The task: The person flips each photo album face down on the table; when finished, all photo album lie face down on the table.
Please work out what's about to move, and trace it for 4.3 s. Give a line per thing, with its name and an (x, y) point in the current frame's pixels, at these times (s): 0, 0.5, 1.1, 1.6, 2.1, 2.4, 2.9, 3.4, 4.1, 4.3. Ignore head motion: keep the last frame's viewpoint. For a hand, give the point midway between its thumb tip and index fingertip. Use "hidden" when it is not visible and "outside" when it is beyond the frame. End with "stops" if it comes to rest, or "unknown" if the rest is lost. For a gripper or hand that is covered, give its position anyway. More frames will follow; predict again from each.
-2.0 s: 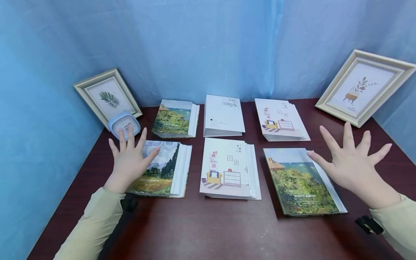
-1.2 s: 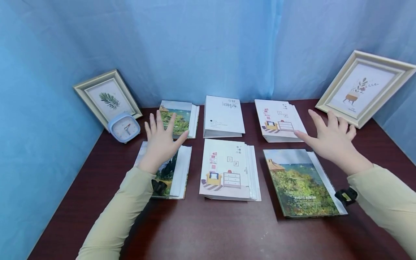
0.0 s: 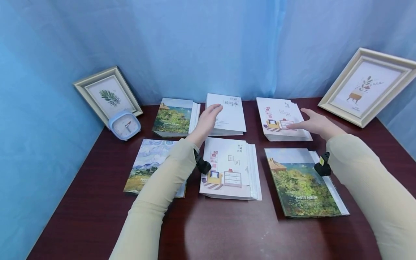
white and pink photo album with room illustration: (282, 118) (282, 118) (282, 118) (282, 119) (281, 119) (277, 119) (275, 117) (271, 114) (261, 111) (259, 111)
left hand: (224, 106) (240, 103) (261, 108) (272, 116) (270, 119) (266, 118) (263, 115) (262, 111) (260, 104) (261, 103)

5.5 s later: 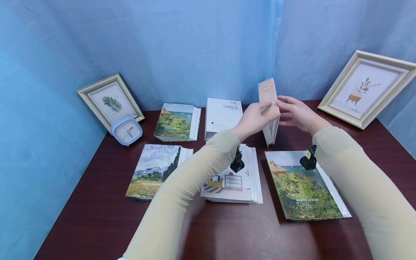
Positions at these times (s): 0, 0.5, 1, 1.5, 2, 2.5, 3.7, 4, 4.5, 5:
white and pink photo album with room illustration: (269, 111) (274, 112) (278, 113) (281, 113) (280, 112) (281, 115) (279, 118) stops
left hand: (278, 107) (275, 114) (274, 116) (280, 119) (281, 121) (284, 124) (282, 133) (282, 134) (276, 128) (266, 120)
right hand: (278, 98) (282, 98) (287, 102) (289, 110) (293, 109) (300, 115) (303, 126) (305, 125) (299, 119) (285, 114)

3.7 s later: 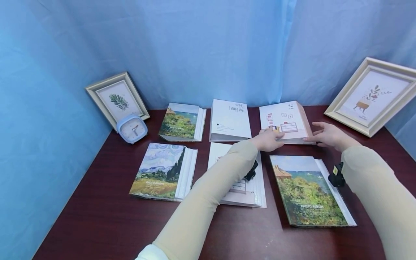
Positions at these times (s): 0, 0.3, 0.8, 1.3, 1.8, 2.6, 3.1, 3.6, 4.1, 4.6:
left hand: (288, 138) (287, 138) (281, 132) (272, 124) (251, 115) (225, 115) (220, 120) stops
right hand: (309, 131) (311, 130) (306, 123) (291, 118) (275, 118) (252, 120) (247, 122) (245, 125) stops

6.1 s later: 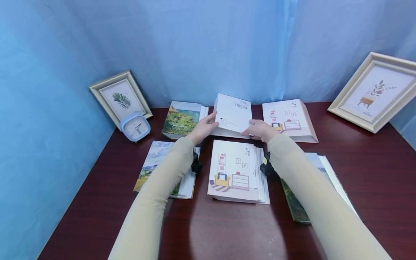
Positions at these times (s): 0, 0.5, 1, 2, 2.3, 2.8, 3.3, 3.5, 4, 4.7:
white photo album with black lettering: (233, 116) (231, 114) (229, 114) (226, 112) (227, 111) (232, 109) (237, 109) (240, 110) (245, 110) (244, 110)
left hand: (221, 117) (220, 113) (221, 112) (220, 108) (222, 106) (227, 103) (235, 107) (238, 109) (243, 113) (245, 116)
right hand: (248, 127) (246, 125) (242, 125) (233, 121) (234, 115) (242, 103) (248, 100) (252, 100) (257, 102) (253, 105)

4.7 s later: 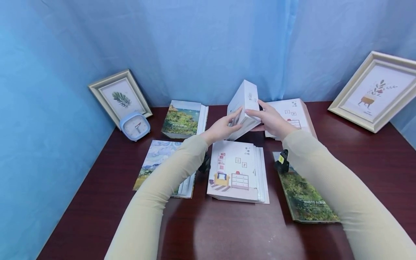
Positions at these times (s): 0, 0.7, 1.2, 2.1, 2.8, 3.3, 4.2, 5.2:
white photo album with black lettering: (244, 110) (238, 112) (236, 113) (236, 115) stops
left hand: (245, 116) (239, 123) (238, 126) unknown
right hand: (253, 104) (252, 113) (254, 113) (257, 116) (257, 115) (258, 112) (242, 110) (219, 115)

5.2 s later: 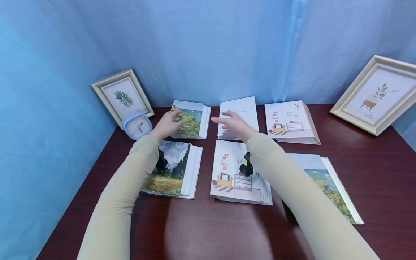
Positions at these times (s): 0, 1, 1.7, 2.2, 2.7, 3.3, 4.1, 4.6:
green photo album with coastal painting: (187, 119) (187, 119) (189, 119) (191, 117) (194, 114) (196, 112) (204, 108) (209, 107)
left hand: (187, 116) (181, 122) (183, 119) (180, 120) (184, 116) (189, 111) (205, 108) (207, 109)
right hand: (222, 116) (204, 125) (202, 128) (203, 129) (204, 129) (206, 122) (212, 111) (216, 104)

